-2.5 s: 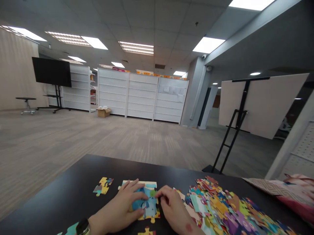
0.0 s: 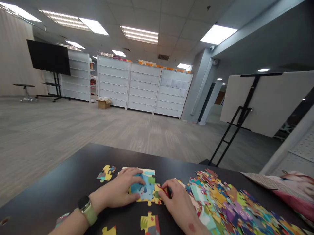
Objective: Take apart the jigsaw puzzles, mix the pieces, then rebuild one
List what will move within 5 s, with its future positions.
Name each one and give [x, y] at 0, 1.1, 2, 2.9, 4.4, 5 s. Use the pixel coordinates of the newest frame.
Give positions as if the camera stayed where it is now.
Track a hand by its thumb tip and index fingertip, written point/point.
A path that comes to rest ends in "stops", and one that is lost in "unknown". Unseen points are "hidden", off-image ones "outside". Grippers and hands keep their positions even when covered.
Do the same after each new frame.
orange lion puzzle section: [150, 225] [150, 225] [150, 225] [151, 234] [166, 219] [165, 221]
left hand: [136, 198]/[145, 186] [137, 199]/[146, 187] [136, 172]/[145, 168] [135, 184]/[142, 183] [134, 187]/[142, 187] [135, 187]/[142, 186]
right hand: [163, 190]/[162, 191] [162, 189]/[161, 192] [161, 188]/[158, 189] outside/[157, 224] [172, 222]/[166, 214] [175, 216]/[164, 206]

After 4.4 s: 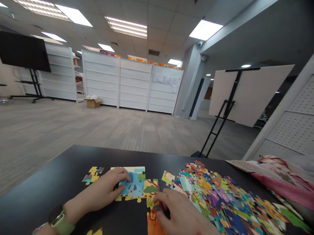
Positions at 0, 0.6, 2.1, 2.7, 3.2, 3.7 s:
orange lion puzzle section: [154, 213] [154, 215] [153, 204] stops
right hand: [160, 214]/[155, 207] [163, 208]/[153, 201] unknown

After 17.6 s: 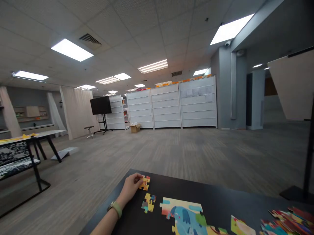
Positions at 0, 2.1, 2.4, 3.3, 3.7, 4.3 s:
yellow and orange puzzle piece with red edge: [145, 183] hidden hidden [166, 188] [219, 232] [208, 227]
yellow patterned puzzle piece: hidden hidden outside [295, 205] outside outside

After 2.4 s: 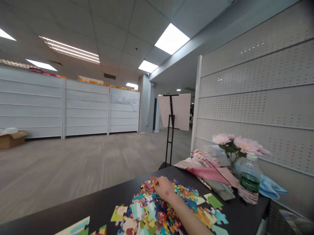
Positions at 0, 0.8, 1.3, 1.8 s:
yellow and orange puzzle piece with red edge: hidden [13, 229] [82, 232] outside
yellow patterned puzzle piece: [154, 183] [142, 175] [102, 223] [96, 234]
right hand: [157, 186]/[155, 189] [140, 179]/[141, 181] [93, 234]/outside [103, 222]/outside

